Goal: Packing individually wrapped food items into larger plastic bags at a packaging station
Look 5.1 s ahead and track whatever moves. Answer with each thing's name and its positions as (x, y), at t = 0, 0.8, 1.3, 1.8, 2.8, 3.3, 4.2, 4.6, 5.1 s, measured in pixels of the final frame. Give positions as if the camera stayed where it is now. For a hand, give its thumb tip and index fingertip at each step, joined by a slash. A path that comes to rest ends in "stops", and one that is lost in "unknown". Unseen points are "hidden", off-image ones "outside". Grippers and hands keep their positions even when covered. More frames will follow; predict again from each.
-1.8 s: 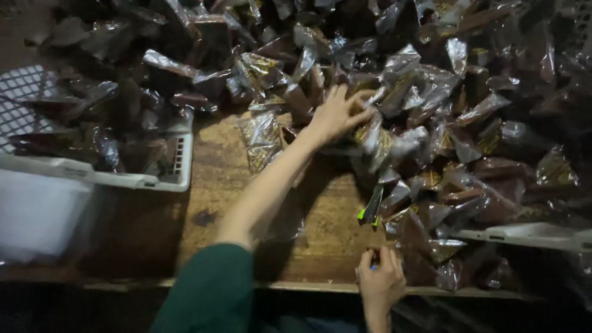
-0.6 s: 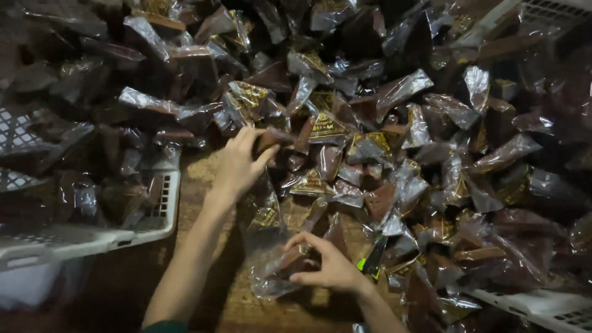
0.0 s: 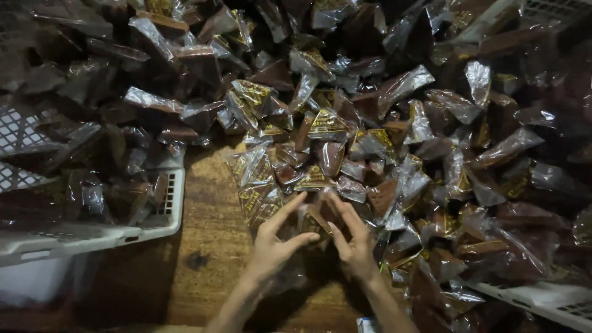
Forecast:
clear plastic bag filled with brown packets: (264, 203) (264, 198) (266, 200) (263, 205) (259, 215) (266, 214) (256, 228) (261, 273) (293, 319)
wrapped brown triangular packet: (310, 222) (331, 276) (324, 311) (261, 320) (266, 282) (280, 272) (266, 255) hidden hidden
wrapped brown triangular packet: (328, 215) (335, 258) (330, 304) (271, 313) (272, 274) (283, 264) (270, 248) hidden hidden
left hand: (317, 237)/(305, 193) (270, 271)/(275, 236) (275, 272)/(284, 257) (265, 269)/(269, 262) (269, 285)/(264, 286) (285, 293)/(278, 295) (288, 315)/(276, 320) (255, 310)/(244, 278) outside/(316, 306)
right hand: (330, 224)/(330, 191) (340, 294)/(360, 230) outside/(312, 306) (261, 322)/(253, 299) (273, 279)/(278, 257) (294, 267)/(294, 257) (276, 284)/(276, 259) (287, 296)/(290, 258) outside

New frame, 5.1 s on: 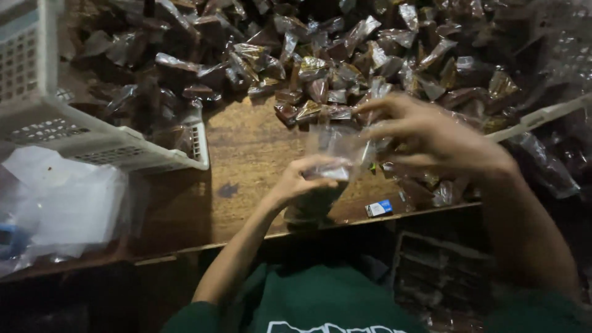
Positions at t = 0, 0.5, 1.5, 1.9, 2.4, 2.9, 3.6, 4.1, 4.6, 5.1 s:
clear plastic bag filled with brown packets: (321, 178) (320, 164) (282, 155) (282, 160) (280, 156) (281, 150) (292, 142) (296, 145) (294, 141) (293, 137)
black and neon green stapler: (368, 153) (368, 153) (368, 153) (368, 153) (368, 153) (368, 153) (363, 142) (357, 164) (356, 153) (351, 152)
left hand: (330, 187)/(335, 161) (330, 175)/(322, 144) (294, 187)/(296, 195) (292, 206)/(271, 170) (280, 184)/(269, 176) (281, 175)/(277, 171) (302, 164)/(298, 161) (325, 174)/(318, 170) (327, 171)/(322, 164) (318, 157)/(314, 153)
right hand: (391, 162)/(353, 139) (351, 153)/(349, 149) (298, 203)/(288, 176) (291, 193)/(290, 189) (285, 195)/(283, 189) (307, 174)/(303, 157) (360, 159)/(363, 143) (375, 133)/(358, 144) (359, 130)/(339, 155) (378, 119)/(354, 137)

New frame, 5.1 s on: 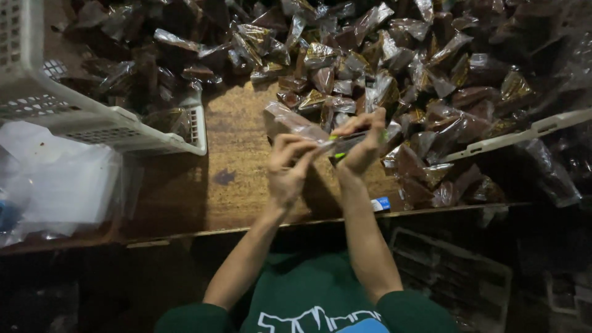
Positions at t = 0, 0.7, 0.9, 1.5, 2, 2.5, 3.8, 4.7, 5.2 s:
clear plastic bag filled with brown packets: (294, 127) (291, 152) (344, 179) (435, 300) hidden hidden hidden hidden hidden
black and neon green stapler: (353, 145) (328, 177) (337, 169) (360, 149) stops
clear plastic bag: hidden hidden hidden hidden hidden (158, 168) (266, 121) (274, 141) (270, 131)
left hand: (319, 149)/(315, 144) (302, 172)/(271, 130) (348, 167)/(338, 133) (320, 190)/(320, 180) (178, 181)/(164, 177) (185, 185)/(183, 187) (228, 128)/(222, 100) (270, 127)/(282, 118) (293, 146)/(289, 129)
right hand: (384, 113)/(357, 130) (311, 193)/(331, 143) (340, 218)/(351, 198) unknown

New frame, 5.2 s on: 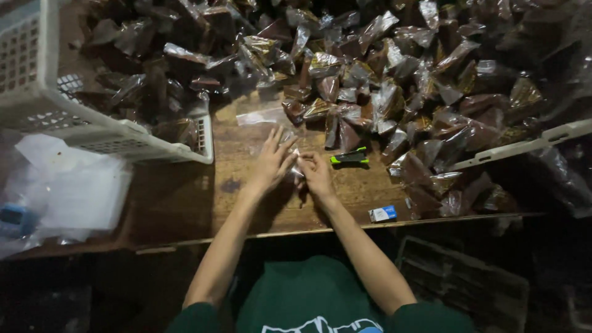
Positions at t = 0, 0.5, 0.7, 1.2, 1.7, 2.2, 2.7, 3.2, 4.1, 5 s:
clear plastic bag: (273, 139) (274, 139) (271, 134) (268, 130) (268, 130) (268, 130) (272, 134) (272, 135) (273, 131) (260, 144)
wrapped brown triangular packet: (348, 137) (348, 137) (348, 137) (348, 137) (352, 157) (344, 165) (348, 179) (348, 175) (347, 173) (298, 170)
wrapped brown triangular packet: (331, 130) (331, 130) (331, 130) (331, 130) (329, 128) (329, 159) (344, 173) (349, 172) (348, 170) (296, 164)
left hand: (295, 154)/(292, 137) (278, 146)/(275, 134) (283, 146)/(275, 133) (319, 118)/(319, 100) (337, 135)/(325, 116) (331, 145)/(328, 142) (300, 184)/(298, 165) (291, 171)/(290, 163) (299, 182)/(298, 158) (292, 182)/(285, 188)
right hand: (298, 160)/(300, 155) (306, 166)/(312, 151) (307, 173)/(316, 148) (331, 169)/(330, 160) (344, 163)/(352, 156) (333, 173)/(336, 160) (346, 194)/(354, 161) (346, 196)/(337, 179) (342, 190)/(334, 176) (303, 154)/(300, 153)

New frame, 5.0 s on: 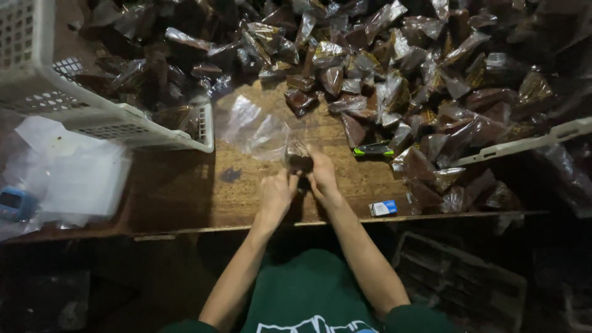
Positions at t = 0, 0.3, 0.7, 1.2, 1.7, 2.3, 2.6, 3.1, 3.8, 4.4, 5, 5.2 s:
clear plastic bag: (262, 134) (261, 136) (260, 139) (273, 147) (273, 147) (273, 147) (273, 147) (273, 146) (272, 148) (261, 133) (260, 135) (261, 138)
wrapped brown triangular packet: (300, 161) (288, 149) (278, 149) (276, 146) (275, 143) (275, 143) (275, 143) hidden hidden hidden hidden hidden
wrapped brown triangular packet: (298, 155) (286, 144) (276, 143) (274, 140) (273, 137) (273, 137) (273, 137) hidden hidden hidden hidden hidden
wrapped brown triangular packet: (301, 102) (301, 102) (301, 102) (301, 102) (333, 119) (353, 131) (356, 152) (345, 173) (299, 153) (296, 145) (292, 147) (291, 146)
wrapped brown triangular packet: (353, 130) (353, 130) (353, 130) (353, 130) (352, 139) (384, 151) (364, 157) (348, 169) (304, 157) (300, 147) (296, 150) (295, 149)
left hand: (293, 173)/(286, 180) (288, 175)/(285, 180) (290, 177)/(282, 175) (289, 124)/(283, 104) (353, 129)/(342, 114) (368, 140)/(362, 129) (356, 132)/(359, 131) (315, 161)/(292, 128) (304, 175)/(287, 123) (300, 166)/(298, 125) (296, 165)/(290, 135) (295, 162)/(292, 134)
right hand: (305, 146)/(303, 145) (293, 160)/(300, 154) (294, 170)/(288, 154) (334, 172)/(335, 155) (352, 154)/(360, 140) (379, 161)/(396, 143) (356, 167)/(360, 151) (341, 188)/(343, 160) (298, 162)/(299, 137) (304, 135)/(307, 137) (293, 135)/(300, 136) (298, 135)/(298, 131)

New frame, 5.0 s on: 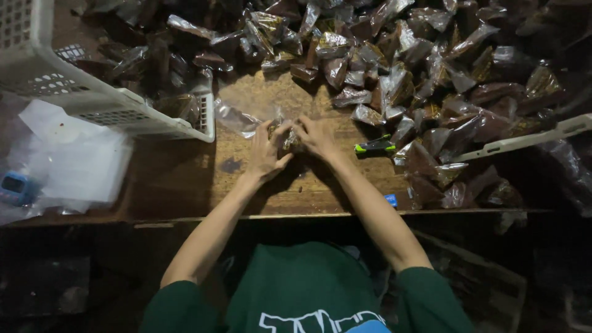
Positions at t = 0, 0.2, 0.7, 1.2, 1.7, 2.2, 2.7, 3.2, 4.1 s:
clear plastic bag: (259, 125) (260, 129) (273, 124) (265, 110) (285, 109) (299, 110) (302, 121) (286, 120) (284, 119)
left hand: (295, 157)/(290, 126) (294, 153)/(291, 125) (294, 161)/(298, 119) (296, 150)/(306, 115) (301, 139)/(315, 120) (310, 140)/(320, 128) (272, 154)/(273, 141) (286, 180)/(288, 173) (298, 114)/(289, 98)
right hand: (292, 126)/(300, 127) (299, 127)/(299, 122) (306, 143)/(307, 140) (306, 152)/(310, 152) (310, 163)/(312, 172) (314, 177)/(318, 182) (298, 159)/(297, 119) (292, 149)/(287, 118) (300, 130)/(300, 130)

